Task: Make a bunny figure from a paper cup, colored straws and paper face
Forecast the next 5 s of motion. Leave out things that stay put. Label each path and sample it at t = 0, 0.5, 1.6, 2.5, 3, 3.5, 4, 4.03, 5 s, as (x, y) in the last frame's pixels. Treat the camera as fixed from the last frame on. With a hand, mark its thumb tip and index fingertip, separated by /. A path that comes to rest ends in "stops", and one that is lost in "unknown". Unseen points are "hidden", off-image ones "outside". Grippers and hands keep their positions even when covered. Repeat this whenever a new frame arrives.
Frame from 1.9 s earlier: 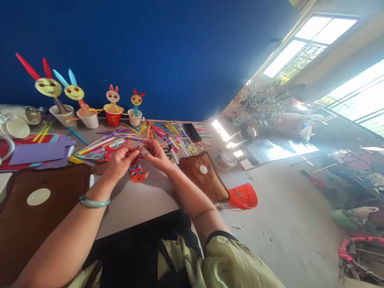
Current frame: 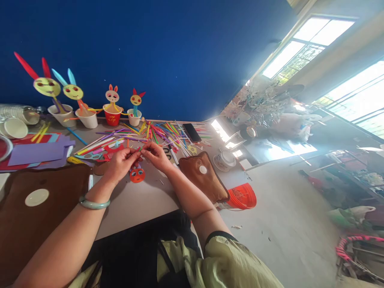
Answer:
left hand: (145, 154)/(140, 155) (141, 150)/(138, 153) (134, 147)/(134, 151) (136, 148)/(134, 154) (136, 149)/(135, 154) (136, 150)/(137, 144) (137, 156)/(142, 141) (138, 156)/(143, 142) (147, 153)/(147, 150)

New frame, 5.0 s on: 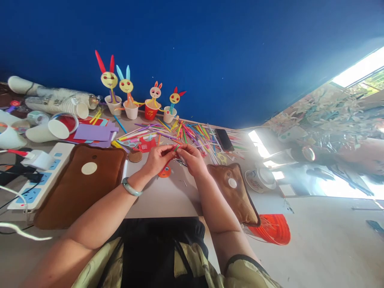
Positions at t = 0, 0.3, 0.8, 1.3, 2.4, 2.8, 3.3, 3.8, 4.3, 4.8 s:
bundle of colored straws: (173, 150) (172, 150) (170, 153) (165, 161) (165, 161) stops
left hand: (180, 152)/(179, 149) (179, 152)/(178, 148) (181, 152)/(176, 152) (177, 149)/(173, 150) (175, 147)/(173, 150) (173, 145)/(171, 150) (173, 145)/(171, 149) (170, 146)/(171, 148) (174, 146)/(172, 150) (171, 147)/(171, 149)
right hand: (177, 149)/(178, 150) (177, 149)/(179, 150) (175, 149)/(178, 150) (173, 153)/(177, 148) stops

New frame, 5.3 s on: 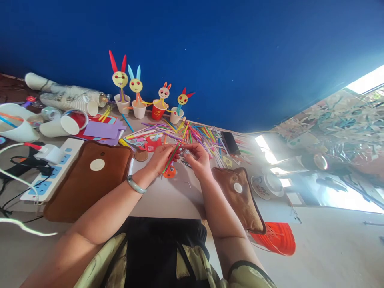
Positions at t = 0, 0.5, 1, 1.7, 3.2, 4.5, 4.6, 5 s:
bundle of colored straws: (171, 159) (173, 157) (178, 149) (174, 160) (168, 158) (163, 161) stops
roll of clear tape: (185, 153) (184, 153) (183, 152) (186, 150) (186, 150) (175, 155) (175, 155) (169, 157)
left hand: (180, 146)/(180, 150) (176, 149)/(178, 150) (177, 151)/(183, 142) (185, 151)/(183, 146) (177, 144)/(173, 144) (171, 152)/(169, 150) stops
right hand: (182, 152)/(185, 148) (181, 154)/(183, 149) (182, 153)/(185, 147) (183, 153)/(187, 146) (185, 154)/(192, 156) (178, 155)/(177, 154) (180, 156)/(178, 153) (194, 168)/(194, 164)

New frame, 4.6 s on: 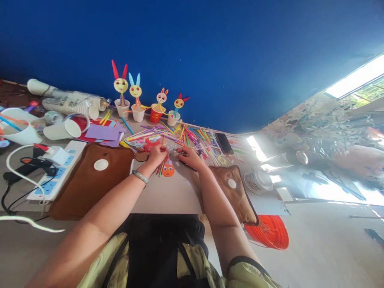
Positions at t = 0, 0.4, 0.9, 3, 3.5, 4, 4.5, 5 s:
bundle of colored straws: (162, 161) (161, 159) (158, 158) hidden (157, 146) (159, 153) (162, 153) (171, 150)
roll of clear tape: (175, 153) (170, 155) (170, 155) (170, 155) (170, 155) (170, 153) (187, 151) (197, 155)
black-handled scissors: (183, 162) (188, 161) (192, 157) (172, 146) (187, 156) (191, 157) stops
right hand: (178, 156)/(176, 153) (192, 167)/(192, 163) (195, 160)/(193, 159) (170, 146)/(173, 148) (188, 158)/(187, 154) (169, 159)/(168, 157) (184, 151)/(185, 152) (180, 158)/(182, 158)

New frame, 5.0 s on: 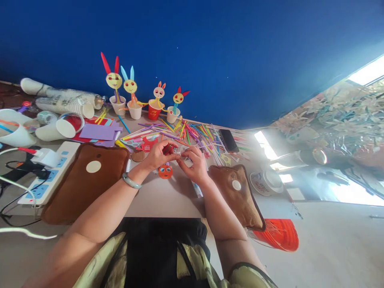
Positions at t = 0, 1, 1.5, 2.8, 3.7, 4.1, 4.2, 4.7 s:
bundle of colored straws: (168, 150) (168, 151) (167, 151) (164, 159) (162, 163) (167, 159) stops
roll of clear tape: (188, 161) (183, 157) (186, 161) (222, 153) hidden hidden hidden hidden
left hand: (182, 157)/(177, 149) (179, 152)/(178, 152) (181, 155)/(179, 156) (178, 149)/(178, 146) (177, 152)/(179, 149) (173, 142)/(176, 141) (173, 141)/(175, 140) (173, 142)/(174, 144)
right hand: (178, 158)/(180, 158) (183, 159)/(185, 162) (189, 153)/(188, 159) (216, 150)/(216, 152) (198, 158)/(200, 155) (176, 157)/(176, 153) (170, 155)/(172, 156) (168, 156)/(171, 161)

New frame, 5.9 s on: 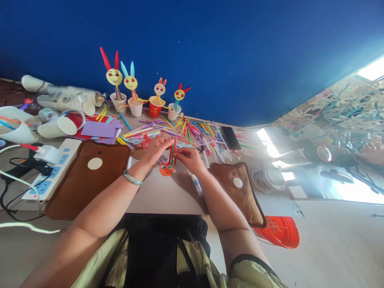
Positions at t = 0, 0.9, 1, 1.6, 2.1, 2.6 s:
bundle of colored straws: (172, 154) (172, 156) (172, 156) (169, 159) (175, 154) (182, 149)
left hand: (174, 139)/(175, 146) (179, 149)/(177, 148) (179, 148)/(177, 147) (178, 146)/(175, 149) (180, 147)/(179, 148) (183, 158)/(178, 154)
right hand: (171, 153)/(173, 156) (172, 153)/(175, 157) (172, 153)/(174, 156) (169, 157)/(173, 160) (175, 153)/(178, 155) (180, 148)/(183, 149)

